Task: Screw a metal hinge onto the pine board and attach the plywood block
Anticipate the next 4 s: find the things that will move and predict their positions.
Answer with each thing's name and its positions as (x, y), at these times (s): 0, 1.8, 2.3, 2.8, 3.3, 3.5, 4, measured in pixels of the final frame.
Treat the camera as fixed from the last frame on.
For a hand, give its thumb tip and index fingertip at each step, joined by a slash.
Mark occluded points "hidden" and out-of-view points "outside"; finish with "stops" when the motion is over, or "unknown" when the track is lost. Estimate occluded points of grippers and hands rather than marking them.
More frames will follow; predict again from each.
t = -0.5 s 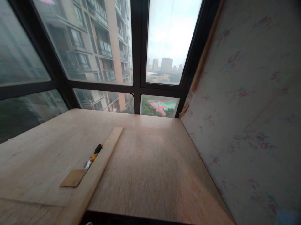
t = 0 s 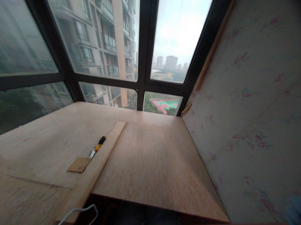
long pine board: (100, 164) (100, 164) (100, 164) (100, 164) (101, 159) (101, 161) (106, 157)

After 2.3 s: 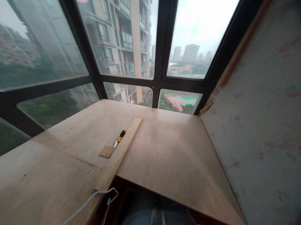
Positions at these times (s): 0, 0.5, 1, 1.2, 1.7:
long pine board: (121, 152) (121, 152) (123, 148) (123, 150) (127, 147)

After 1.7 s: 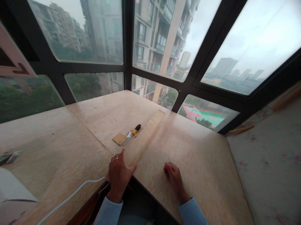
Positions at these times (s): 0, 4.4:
long pine board: (140, 141) (227, 211)
left hand: (132, 161)/(124, 149) (150, 190)/(149, 175)
right hand: (166, 162)/(165, 172) (227, 205)/(229, 198)

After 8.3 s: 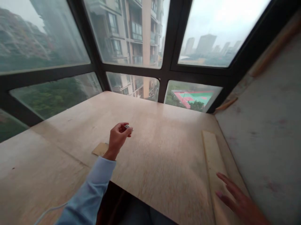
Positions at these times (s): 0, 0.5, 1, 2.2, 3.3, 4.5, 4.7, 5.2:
small metal hinge: (128, 128) (213, 153) hidden (212, 146) (212, 151) stops
left hand: (133, 128)/(129, 125) (211, 158)/(205, 152) (215, 159)/(210, 153) (211, 158)/(207, 158) (206, 161)/(205, 161) (209, 161)/(205, 161) (210, 161)/(204, 161) (211, 163)/(205, 160)

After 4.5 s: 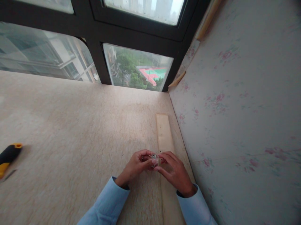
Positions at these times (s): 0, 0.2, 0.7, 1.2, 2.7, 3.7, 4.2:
small metal hinge: (155, 159) (156, 159) (159, 156) (159, 155) (160, 156) (158, 155) (156, 156)
left hand: (157, 161)/(155, 158) (158, 160)/(155, 158) (160, 159)/(157, 154) (160, 156)/(156, 151) (160, 157)/(156, 148) (158, 160)/(158, 152) (159, 160)/(160, 159)
right hand: (155, 168)/(157, 157) (156, 167)/(157, 157) (161, 162)/(161, 153) (162, 160)/(161, 153) (160, 166)/(161, 152) (165, 170)/(159, 165) (159, 165)/(160, 155)

